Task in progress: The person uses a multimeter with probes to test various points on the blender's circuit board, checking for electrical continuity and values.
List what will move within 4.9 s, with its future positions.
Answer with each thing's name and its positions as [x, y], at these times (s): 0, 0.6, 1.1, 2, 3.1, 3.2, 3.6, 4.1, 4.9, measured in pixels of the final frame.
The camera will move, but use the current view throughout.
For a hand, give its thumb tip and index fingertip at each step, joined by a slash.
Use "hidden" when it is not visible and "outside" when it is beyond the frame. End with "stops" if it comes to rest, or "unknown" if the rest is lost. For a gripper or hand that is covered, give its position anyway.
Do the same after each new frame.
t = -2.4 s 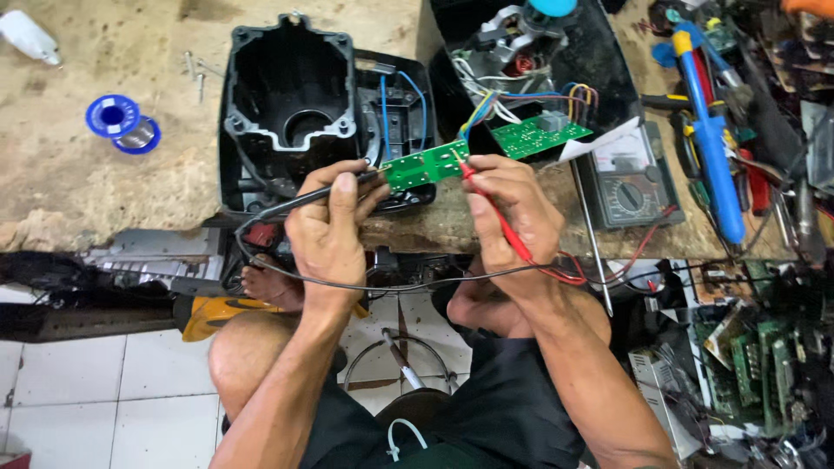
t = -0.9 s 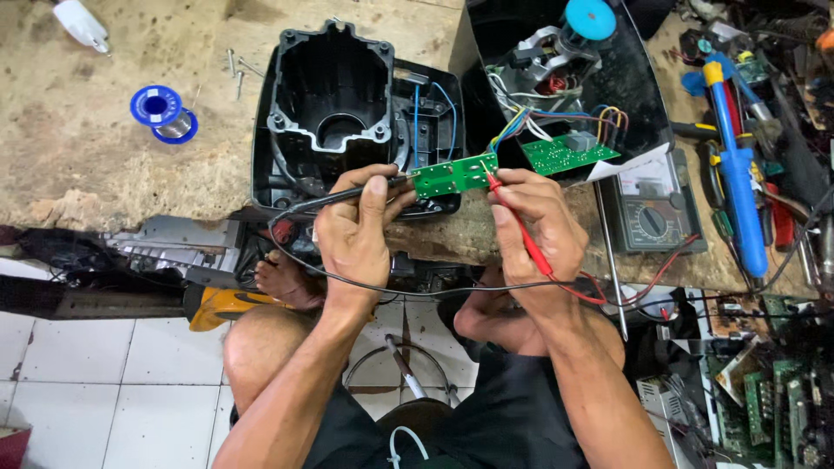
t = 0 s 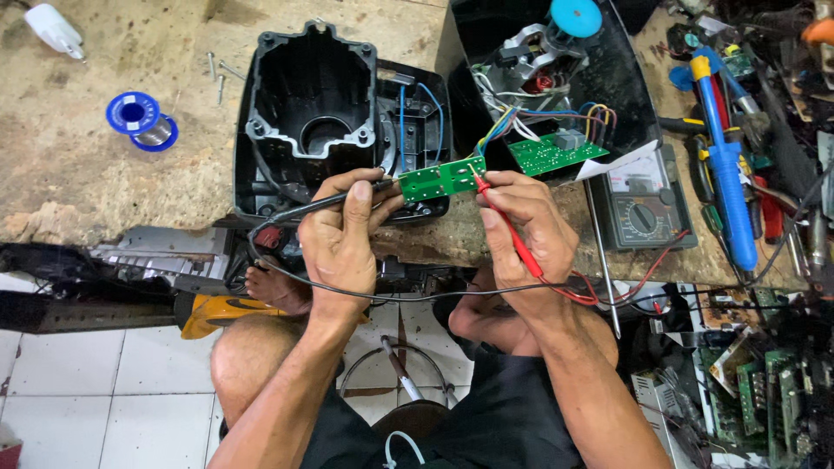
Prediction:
red multimeter probe: [507, 225] [516, 227] [513, 228] [480, 191] [487, 189] [485, 190] [509, 194] [528, 235] [516, 231]
left hand: [359, 184]/[378, 175] [358, 184]/[376, 173] [368, 186]/[388, 182] [369, 182]/[394, 181] [370, 180]/[389, 169] [368, 178]/[388, 165] [372, 179]/[387, 164] [373, 180]/[387, 167] [376, 183]/[392, 172]
right hand: [487, 207]/[488, 195] [492, 207]/[491, 196] [488, 207]/[492, 196] [453, 184]/[448, 163] [452, 182]/[447, 166] [452, 182]/[447, 165] [470, 193]/[477, 162] [503, 217]/[503, 206] [492, 212]/[490, 204]

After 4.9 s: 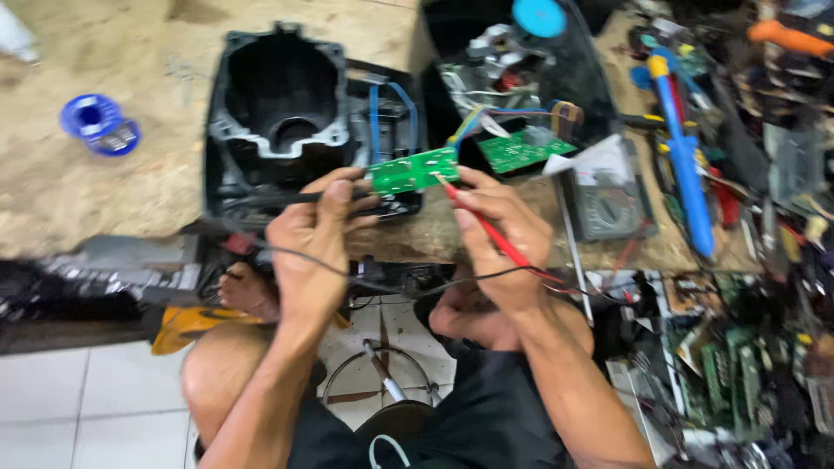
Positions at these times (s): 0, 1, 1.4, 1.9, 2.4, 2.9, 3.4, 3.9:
red multimeter probe: [486, 225] [499, 229] [493, 224] [494, 226] [495, 223] [516, 229] stops
right hand: [462, 208]/[460, 200] [473, 209]/[468, 201] [467, 209]/[465, 198] [466, 208]/[465, 198] [467, 206]/[466, 197] [491, 206]/[484, 202] stops

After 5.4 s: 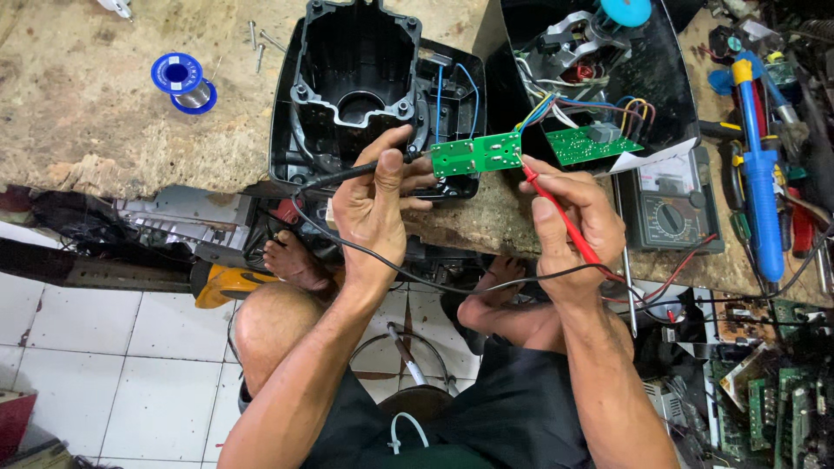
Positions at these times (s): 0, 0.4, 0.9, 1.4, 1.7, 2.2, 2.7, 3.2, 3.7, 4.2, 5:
red multimeter probe: [562, 215] [553, 209] [543, 204] [549, 207] [549, 205] [563, 206] stops
left hand: [389, 150]/[405, 129] [398, 151]/[409, 133] [398, 153]/[412, 137] [398, 153]/[412, 138] [400, 154]/[413, 139] [401, 154]/[414, 141] [398, 153]/[412, 140] [400, 153]/[413, 140] [389, 154]/[407, 137] [394, 154]/[413, 142] [403, 154]/[421, 151]
right hand: [536, 197]/[538, 183] [525, 192]/[533, 184] [518, 190]/[526, 179] [522, 189]/[528, 180] [525, 190]/[530, 180] [542, 189]/[546, 175] stops

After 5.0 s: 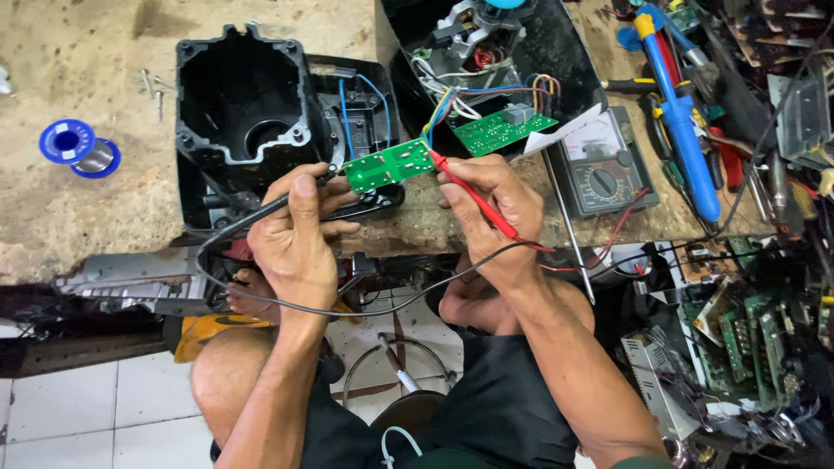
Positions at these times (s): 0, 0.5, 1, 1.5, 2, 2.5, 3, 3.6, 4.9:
narrow green circuit board: [388, 165] [387, 167] [383, 166] [382, 166] [384, 166] [378, 165] [370, 192] hidden hidden
red multimeter probe: [474, 195] [475, 196] [474, 195] [474, 195] [474, 196] [508, 173] [410, 129] [361, 130] [363, 116]
black multimeter probe: [283, 201] [282, 203] [280, 203] [281, 203] [281, 202] [282, 206] [280, 222] [319, 2] [344, 61]
left hand: [301, 179]/[324, 171] [301, 180]/[325, 172] [301, 179]/[323, 172] [300, 178]/[322, 171] [301, 178]/[323, 169] [300, 182]/[321, 170] [302, 192]/[319, 182] [348, 31]/[333, 29] [349, 75]/[352, 76]
right hand: [445, 184]/[448, 167] [448, 185]/[450, 168] [448, 185]/[451, 167] [447, 185]/[451, 168] [446, 185]/[449, 168] [472, 164]/[480, 143] [384, 129]/[375, 108] [370, 149]/[368, 135] [366, 162]/[356, 125]

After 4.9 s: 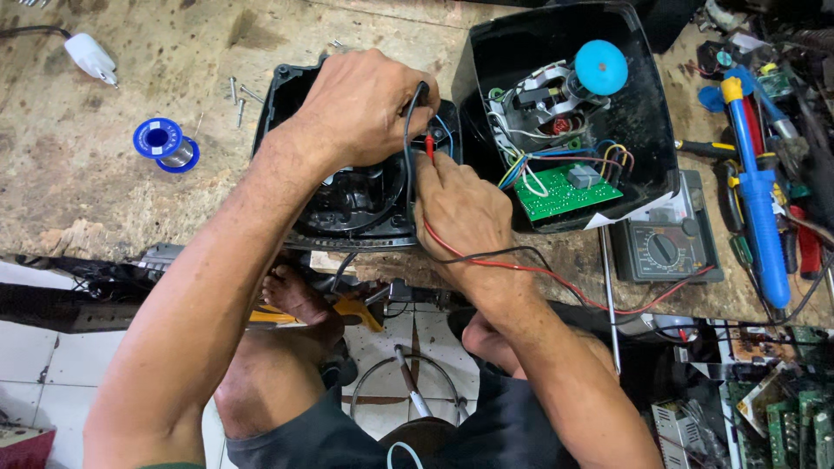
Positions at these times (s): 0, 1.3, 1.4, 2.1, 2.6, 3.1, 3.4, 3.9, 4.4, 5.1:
left hand: [424, 110]/[426, 109] [416, 131]/[409, 137] [421, 131]/[410, 139] [418, 128]/[408, 134] [425, 135]/[420, 130] [424, 130]/[418, 128] [423, 126]/[416, 127] [422, 124]/[417, 127] [422, 124]/[418, 129] [426, 131]/[417, 127]
right hand: [425, 194]/[421, 156] [429, 195]/[426, 168] [428, 195]/[427, 164] [425, 193]/[423, 162] [430, 195]/[427, 174] [429, 197]/[428, 180] [431, 197]/[428, 179] [433, 200]/[428, 180] [430, 196]/[429, 180] [423, 196]/[425, 171]

